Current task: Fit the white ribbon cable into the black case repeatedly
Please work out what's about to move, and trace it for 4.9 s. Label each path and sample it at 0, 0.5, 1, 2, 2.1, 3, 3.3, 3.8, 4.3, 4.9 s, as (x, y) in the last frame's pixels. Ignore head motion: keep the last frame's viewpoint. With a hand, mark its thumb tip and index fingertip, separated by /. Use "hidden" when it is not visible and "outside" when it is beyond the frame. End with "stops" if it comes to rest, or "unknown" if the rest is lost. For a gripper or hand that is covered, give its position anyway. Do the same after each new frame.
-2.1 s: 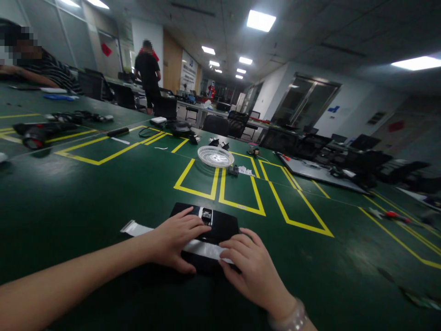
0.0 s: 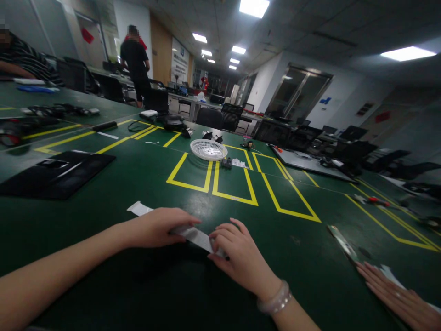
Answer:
black plastic case: (58, 173) (58, 173) (92, 170) (201, 233) (201, 233) (201, 235) (201, 235) (150, 174) (65, 172) (61, 173)
white ribbon cable: (183, 231) (194, 214) (213, 197) (187, 240) (188, 242) (185, 244) (184, 244) (143, 182) (81, 170) (91, 175)
left hand: (180, 239)/(200, 223) (132, 172)/(119, 165) (120, 173)/(104, 164) (187, 247)/(195, 247) (188, 251)/(196, 251) (189, 271)/(209, 237) (190, 268)/(209, 229) (154, 188)/(151, 169) (105, 169)/(79, 163) (111, 175)/(96, 162)
right hand: (212, 257)/(214, 252) (225, 237)/(225, 231) (233, 219)/(236, 214) (219, 260)/(209, 254) (218, 261)/(209, 256) (215, 259)/(208, 254) (215, 259)/(212, 254) (220, 249)/(221, 247) stops

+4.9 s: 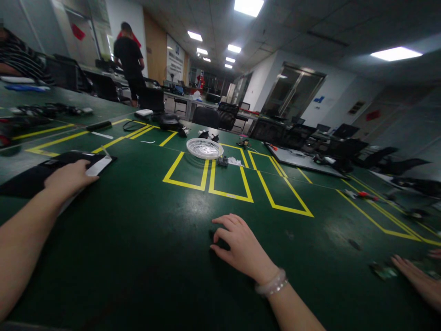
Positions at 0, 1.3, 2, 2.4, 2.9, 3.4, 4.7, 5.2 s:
black plastic case: (55, 174) (57, 172) (196, 240) (198, 240) (198, 240) (198, 240) (191, 224) (122, 196)
white ribbon cable: (86, 175) (212, 190) (220, 184) (189, 213) (182, 242) (183, 243) (179, 229) (125, 203)
left hand: (107, 175)/(91, 162) (100, 173)/(84, 179) (178, 266)/(203, 234) (180, 278)/(207, 238) (186, 276)/(192, 255) (186, 280)/(203, 246) (184, 252)/(200, 219) unknown
right hand: (215, 247)/(217, 244) (233, 212)/(236, 209) (239, 208)/(241, 204) (221, 248)/(215, 235) (218, 264)/(213, 257) (212, 258)/(210, 258) (218, 239)/(210, 233) (218, 240)/(209, 233)

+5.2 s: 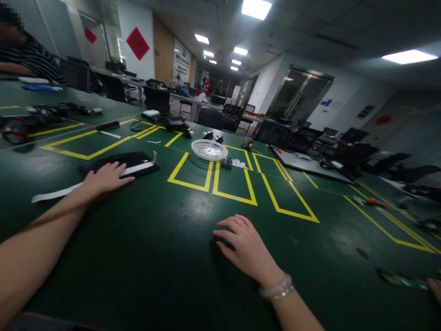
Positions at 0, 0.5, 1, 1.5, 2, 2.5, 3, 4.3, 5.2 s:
black plastic case: (130, 194) (72, 167) (72, 167) (72, 166) (73, 165) (169, 193) (202, 226) (192, 214) (65, 169)
white ribbon cable: (131, 201) (87, 177) (190, 233) (222, 192) (243, 202) (245, 197) (193, 225) (179, 217) (83, 173)
right hand: (222, 242)/(213, 235) (220, 245)/(212, 238) (215, 251)/(214, 241) (238, 213)/(239, 206) (248, 208)/(247, 204) (248, 208)/(247, 201) (223, 246)/(214, 238) (220, 238)/(213, 232) (219, 241)/(212, 237)

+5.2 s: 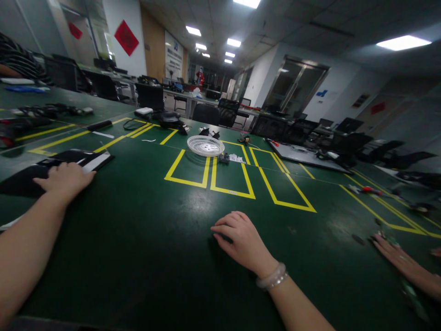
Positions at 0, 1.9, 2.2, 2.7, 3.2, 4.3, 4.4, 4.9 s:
black plastic case: (56, 172) hidden (192, 216) (193, 216) (193, 216) (127, 165) (108, 165) (74, 170)
white ribbon cable: (76, 175) (246, 187) (246, 181) (180, 212) (182, 222) (116, 177) (103, 175) (81, 177)
right hand: (218, 235)/(211, 232) (252, 198)/(251, 199) (251, 200)/(250, 194) (221, 235)/(209, 227) (215, 238)/(206, 228) (217, 233)/(210, 221) (217, 233)/(210, 223) (217, 235)/(210, 225)

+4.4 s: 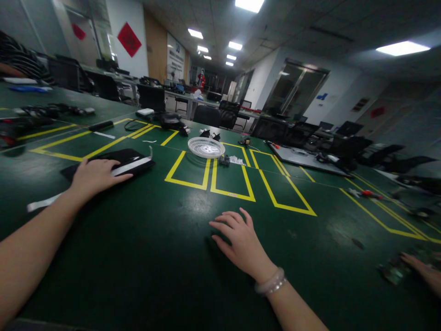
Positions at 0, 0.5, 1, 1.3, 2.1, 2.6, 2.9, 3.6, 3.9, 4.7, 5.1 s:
black plastic case: (109, 165) (74, 171) (74, 173) (74, 173) (75, 169) (102, 168) (179, 201) (196, 225) (196, 225) (195, 223) (148, 173)
white ribbon cable: (103, 176) (81, 177) (105, 178) (176, 212) (233, 179) (244, 187) (246, 189) (182, 231) (182, 232) (179, 231) (134, 184)
left hand: (133, 173)/(117, 163) (115, 170)/(91, 169) (128, 173)/(120, 167) (174, 217)/(184, 203) (104, 170)/(73, 163) (125, 175)/(106, 159) (175, 221)/(182, 189) (185, 238)/(195, 235) (184, 241)/(194, 240) (186, 255)/(204, 218) (158, 188)/(154, 168)
right hand: (217, 236)/(210, 225) (216, 237)/(209, 228) (217, 238)/(209, 227) (213, 242)/(211, 235) (246, 203)/(247, 196) (250, 202)/(246, 200) (252, 201)/(247, 199) (213, 245)/(209, 238) (213, 247)/(206, 242) (215, 238)/(207, 229) (216, 239)/(208, 231)

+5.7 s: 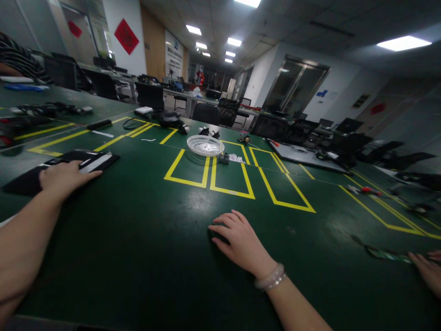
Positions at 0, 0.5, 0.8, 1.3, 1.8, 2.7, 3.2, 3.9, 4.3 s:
black plastic case: (63, 171) (63, 172) (63, 172) (63, 172) (63, 170) (175, 201) (192, 222) stops
white ribbon cable: (74, 172) (85, 175) (118, 176) (181, 230) (222, 183) (251, 182) (192, 201) (176, 231) (175, 230)
left hand: (104, 170)/(79, 163) (102, 175)/(90, 166) (132, 177)/(134, 165) (181, 240)/(200, 230) (114, 170)/(87, 163) (170, 221)/(181, 189) (186, 244)/(196, 224) (185, 238)/(192, 233) (186, 244)/(199, 217)
right hand: (216, 239)/(208, 230) (216, 239)/(208, 229) (216, 238)/(208, 224) (210, 246)/(204, 228) (237, 204)/(235, 199) (252, 199)/(248, 195) (221, 222)/(219, 203) (212, 241)/(204, 238) (211, 243)/(200, 237)

